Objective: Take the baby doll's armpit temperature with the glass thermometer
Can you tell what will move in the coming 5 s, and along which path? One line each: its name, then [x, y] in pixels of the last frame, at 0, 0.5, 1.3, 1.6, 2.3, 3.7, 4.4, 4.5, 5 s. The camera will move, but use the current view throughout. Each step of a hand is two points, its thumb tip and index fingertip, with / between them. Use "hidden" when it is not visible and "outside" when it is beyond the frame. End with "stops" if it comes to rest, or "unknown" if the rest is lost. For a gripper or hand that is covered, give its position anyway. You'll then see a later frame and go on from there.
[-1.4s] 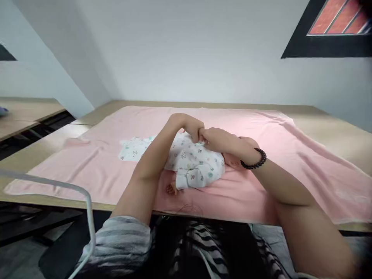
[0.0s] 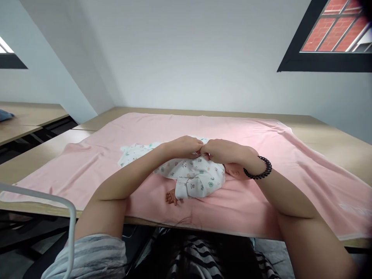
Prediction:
white patterned baby shirt: [195, 172] [195, 173] [193, 166] stops
left hand: [196, 154]/[197, 156] [196, 150]/[195, 154] [185, 149]/[183, 150] [183, 151]/[180, 150] [180, 152]/[178, 152] [174, 157]/[173, 158] [179, 152]/[178, 149] [179, 152]/[176, 149] [179, 139]/[181, 139]

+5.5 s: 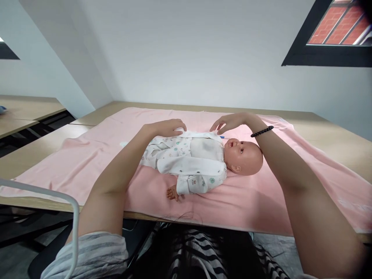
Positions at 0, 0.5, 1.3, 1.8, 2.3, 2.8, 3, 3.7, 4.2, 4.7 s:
glass thermometer with blue end: [222, 137] [223, 137] [226, 117] [207, 138] [213, 135] [213, 136] [212, 136] hidden hidden hidden
left hand: [182, 133]/[185, 133] [201, 139]/[198, 139] [197, 131]/[198, 134] [187, 137]/[187, 137] [191, 136]/[190, 132] [193, 135]/[186, 134] [194, 130]/[186, 130] [194, 127]/[189, 128] [190, 132]/[186, 133] [182, 137]/[184, 137]
right hand: [220, 135]/[212, 132] [224, 140]/[222, 138] [236, 117]/[233, 117] [221, 132]/[215, 136] [229, 133]/[221, 135] [225, 136]/[218, 137] [224, 133]/[220, 135] [221, 137]/[217, 138] [219, 139]/[215, 141] [217, 140]/[207, 129]

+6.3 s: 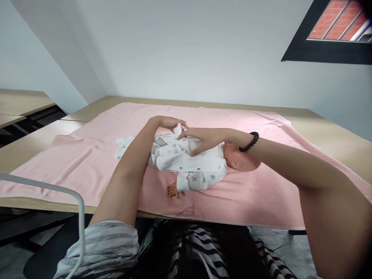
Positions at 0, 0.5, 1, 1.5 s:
right hand: [192, 156]/[177, 142] [200, 179]/[197, 170] [196, 151]/[193, 152] [187, 160]/[188, 158]

